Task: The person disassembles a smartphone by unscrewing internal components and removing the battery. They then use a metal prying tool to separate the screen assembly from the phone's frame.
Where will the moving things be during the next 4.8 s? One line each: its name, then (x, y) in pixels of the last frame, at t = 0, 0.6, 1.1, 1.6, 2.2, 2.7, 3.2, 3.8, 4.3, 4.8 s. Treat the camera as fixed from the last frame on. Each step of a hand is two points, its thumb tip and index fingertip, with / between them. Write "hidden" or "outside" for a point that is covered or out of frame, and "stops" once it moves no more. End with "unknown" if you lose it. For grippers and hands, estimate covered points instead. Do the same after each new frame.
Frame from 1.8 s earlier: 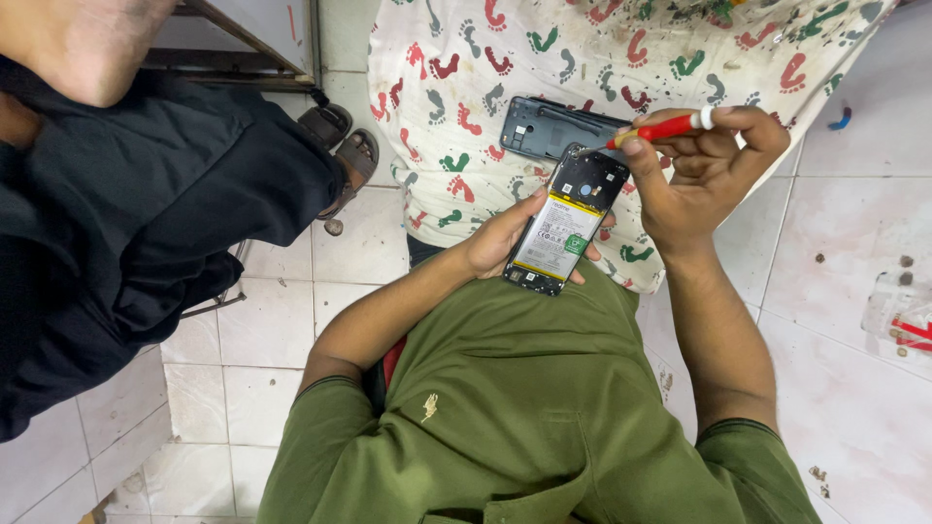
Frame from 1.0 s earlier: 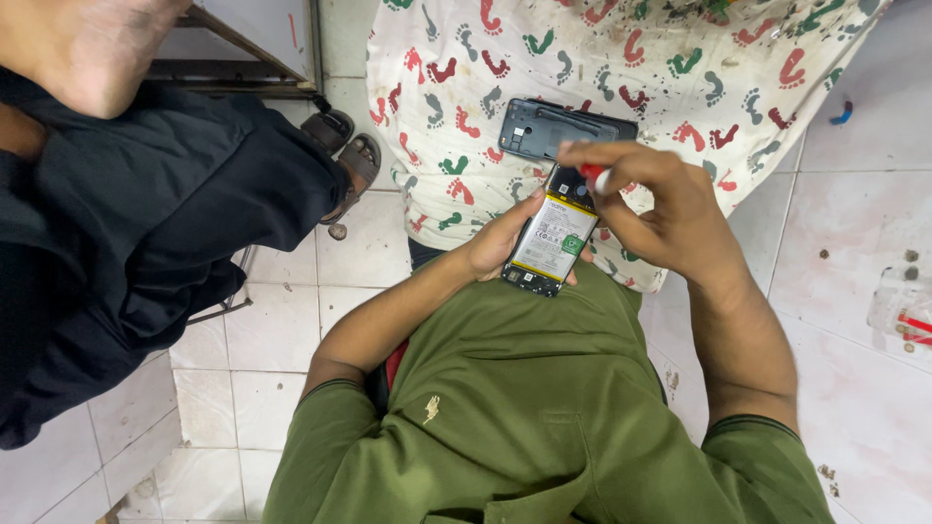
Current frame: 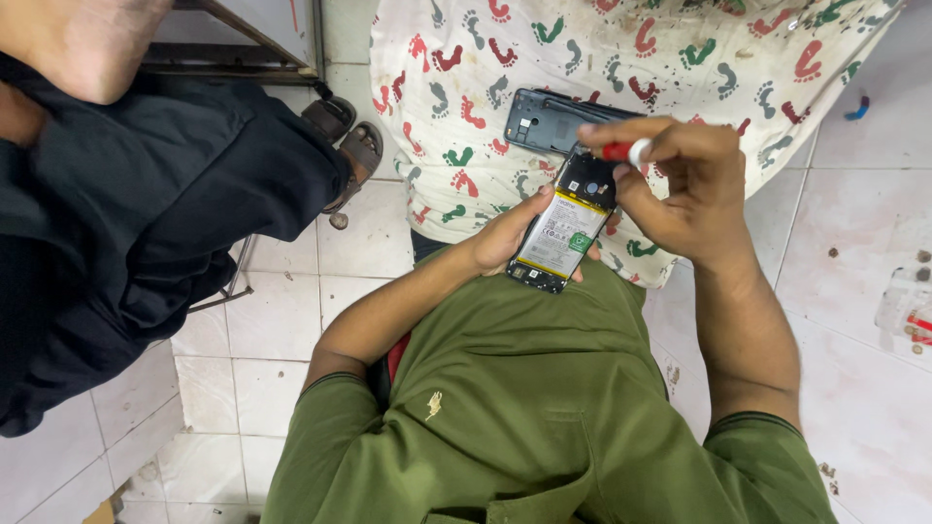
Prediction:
red precision screwdriver: (616, 151) (621, 120) (621, 128) (639, 119) (658, 115) (616, 175) (635, 157) (615, 186) (611, 177) (585, 172)
right hand: (615, 166)/(654, 146) (604, 145)/(672, 117) (592, 150)/(668, 119) (636, 134)/(700, 95) (646, 127)/(716, 95) (595, 182)/(649, 174) (606, 164)/(677, 149) (603, 196)/(642, 184) (603, 191)/(641, 175) (585, 203)/(612, 176)

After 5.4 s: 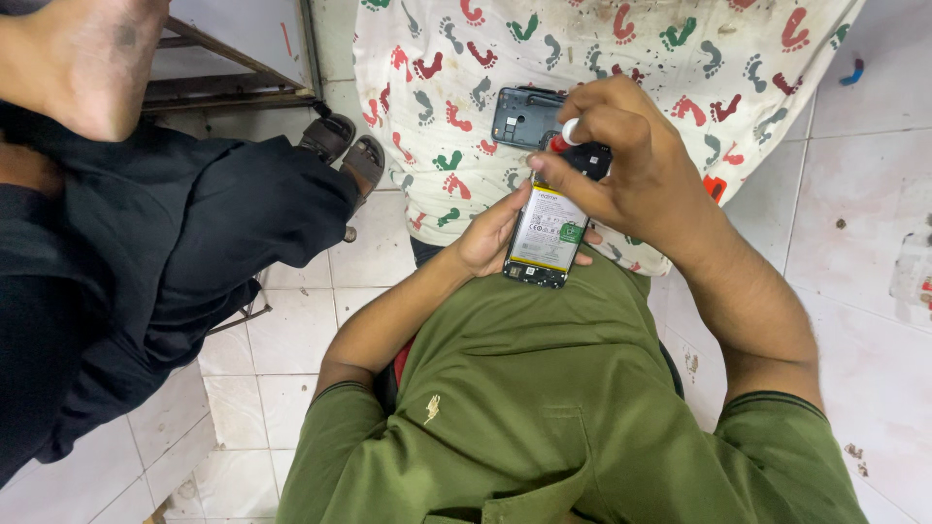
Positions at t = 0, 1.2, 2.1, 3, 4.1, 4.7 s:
opened smartphone body: (555, 215) (541, 195) (470, 140) (532, 190) (529, 188) (538, 196)
red precision screwdriver: (561, 141) (652, 60) (565, 103) (575, 107) stops
silver battery with yellow edges: (550, 230) (536, 212) (475, 156) (533, 209) (527, 204) (534, 216)
black motherboard cover plate: (585, 162) (551, 143) (458, 85) (533, 128) (570, 106) (576, 117)
left hand: (524, 178)/(589, 196) (505, 164)/(569, 161) (426, 122)/(486, 98) (505, 169)/(559, 183) (491, 166)/(553, 155) (506, 187)/(549, 165)
right hand: (546, 170)/(590, 128) (657, 55)/(706, 15) (585, 118)/(611, 119) (544, 185)/(529, 130) (598, 127)/(615, 120) (557, 181)/(579, 182)

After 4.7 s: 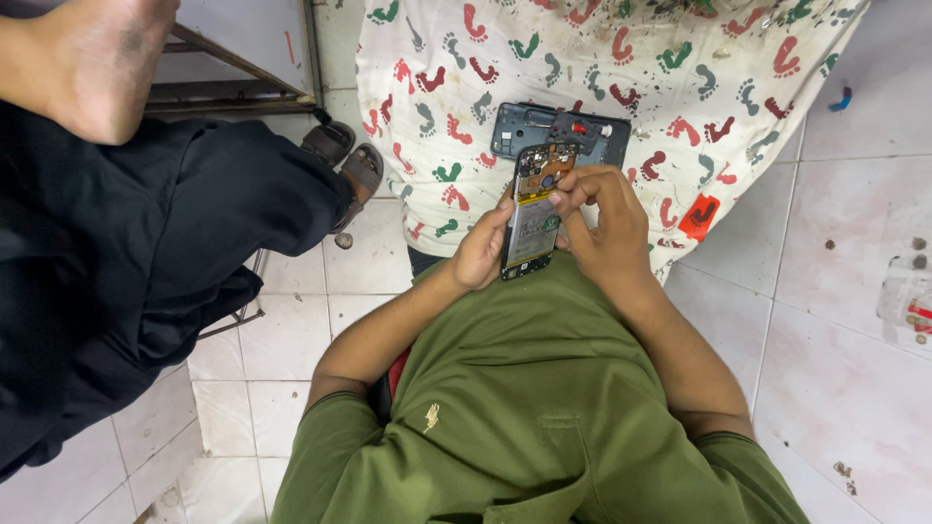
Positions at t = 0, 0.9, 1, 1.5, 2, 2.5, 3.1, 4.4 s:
opened smartphone body: (537, 210) (536, 204) (536, 207) (535, 206) (536, 212) (532, 208) (554, 194) (525, 166)
silver battery with yellow edges: (533, 229) (530, 227) (531, 229) (528, 228) (528, 232) (524, 228) (551, 194) (526, 163)
left hand: (506, 199)/(548, 180) (513, 206)/(540, 173) (516, 209)/(539, 173) (501, 195)/(540, 182) (506, 197)/(540, 169) (496, 193)/(537, 166) (459, 160)/(580, 194) (484, 172)/(549, 145)
right hand: (557, 196)/(578, 197) (544, 215)/(568, 224) (545, 211)/(567, 216) (534, 205)/(535, 185) (538, 203)/(544, 190) (537, 212)/(544, 194) (560, 164)/(612, 76) (525, 192)/(535, 186)

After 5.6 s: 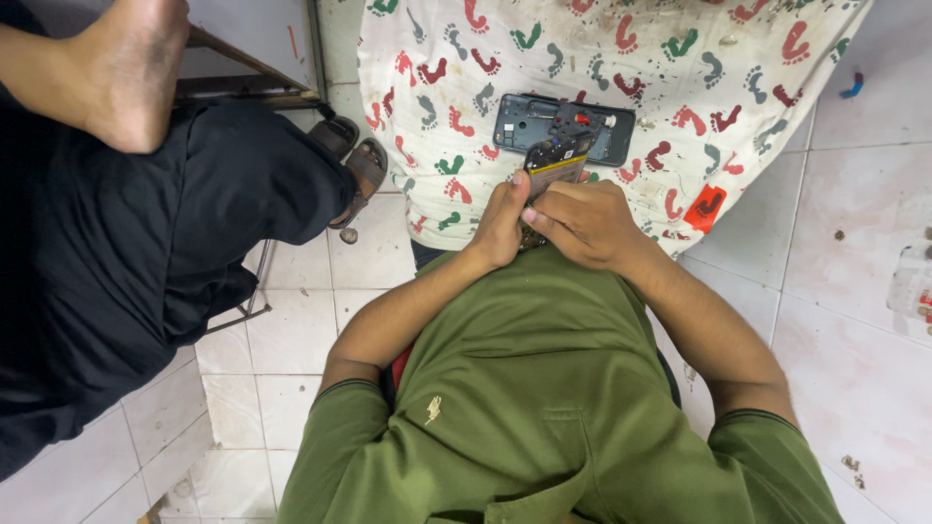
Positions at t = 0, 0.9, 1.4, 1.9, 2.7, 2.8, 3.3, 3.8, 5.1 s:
opened smartphone body: (550, 186) (554, 195) (558, 197) (539, 204) (555, 245) stops
silver battery with yellow edges: (550, 186) (554, 193) (556, 194) (539, 192) (557, 233) (556, 234) (559, 237) (562, 239) (578, 238)
left hand: (517, 173)/(569, 178) (517, 170)/(572, 177) (523, 171)/(569, 186) (518, 139)/(566, 109) (562, 194)/(609, 178) (563, 195)/(609, 179) (563, 200)/(609, 184) (564, 206)/(611, 195) (559, 196)/(607, 188)
right hand: (529, 218)/(544, 219) (528, 214)/(543, 221) (531, 218)/(548, 224) (528, 237)/(550, 235) (531, 257)/(555, 267) (532, 257)/(551, 264) (535, 260)/(555, 269) (539, 264)/(560, 273) (574, 255)/(586, 277)

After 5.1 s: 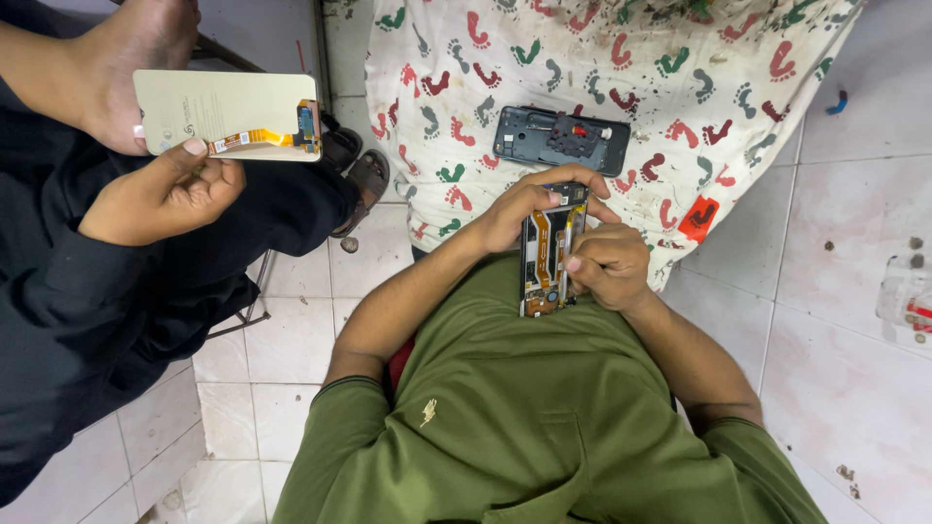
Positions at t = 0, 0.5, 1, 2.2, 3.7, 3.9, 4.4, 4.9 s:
opened smartphone body: (550, 250) (543, 239) (539, 240) (523, 221) (515, 229) (513, 227) (508, 196) (589, 158)
silver battery with yellow edges: (572, 240) (591, 358) (685, 194) hidden hidden hidden (610, 210) (625, 215)
left hand: (554, 198)/(600, 192) (524, 173)/(568, 173) (516, 170)/(557, 167) (491, 149)/(541, 137) (479, 158)/(536, 140) (474, 162)/(530, 140) (440, 150)/(486, 111) (442, 112)/(567, 129)
right hand: (569, 256)/(580, 279) (631, 324)/(635, 325) (678, 212)/(710, 179) unknown

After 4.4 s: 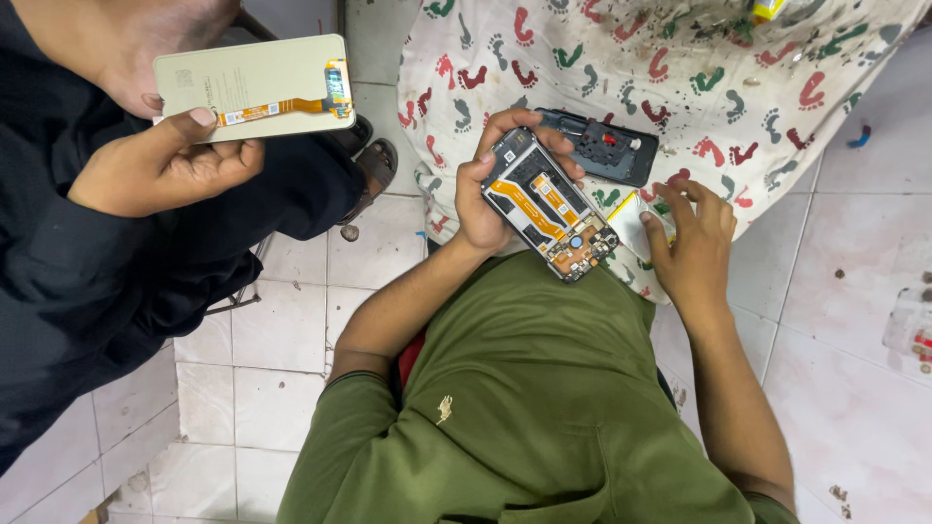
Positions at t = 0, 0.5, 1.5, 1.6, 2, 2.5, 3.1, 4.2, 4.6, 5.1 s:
opened smartphone body: (549, 205) (630, 175) (560, 159) (564, 163) (573, 177) (571, 177) (571, 171) (505, 128) (530, 144) (560, 159)
silver battery with yellow edges: (638, 227) (659, 233) stops
left hand: (488, 155)/(535, 121) (492, 118)/(612, 145) (514, 130)/(595, 129) (514, 132)/(596, 123) (524, 143)/(605, 130) (521, 138)/(607, 130) (549, 164)/(597, 134) (465, 114)/(526, 83) (485, 122)/(555, 97) (515, 155)/(574, 111)
right hand: (647, 222)/(658, 191) (694, 179)/(715, 121) (568, 236)/(573, 227) (568, 241)/(573, 233) (569, 246)/(580, 250) (561, 260)/(574, 262) (575, 220)/(579, 206) (613, 221)/(613, 228) (651, 195)/(670, 195) (551, 248)/(569, 201)

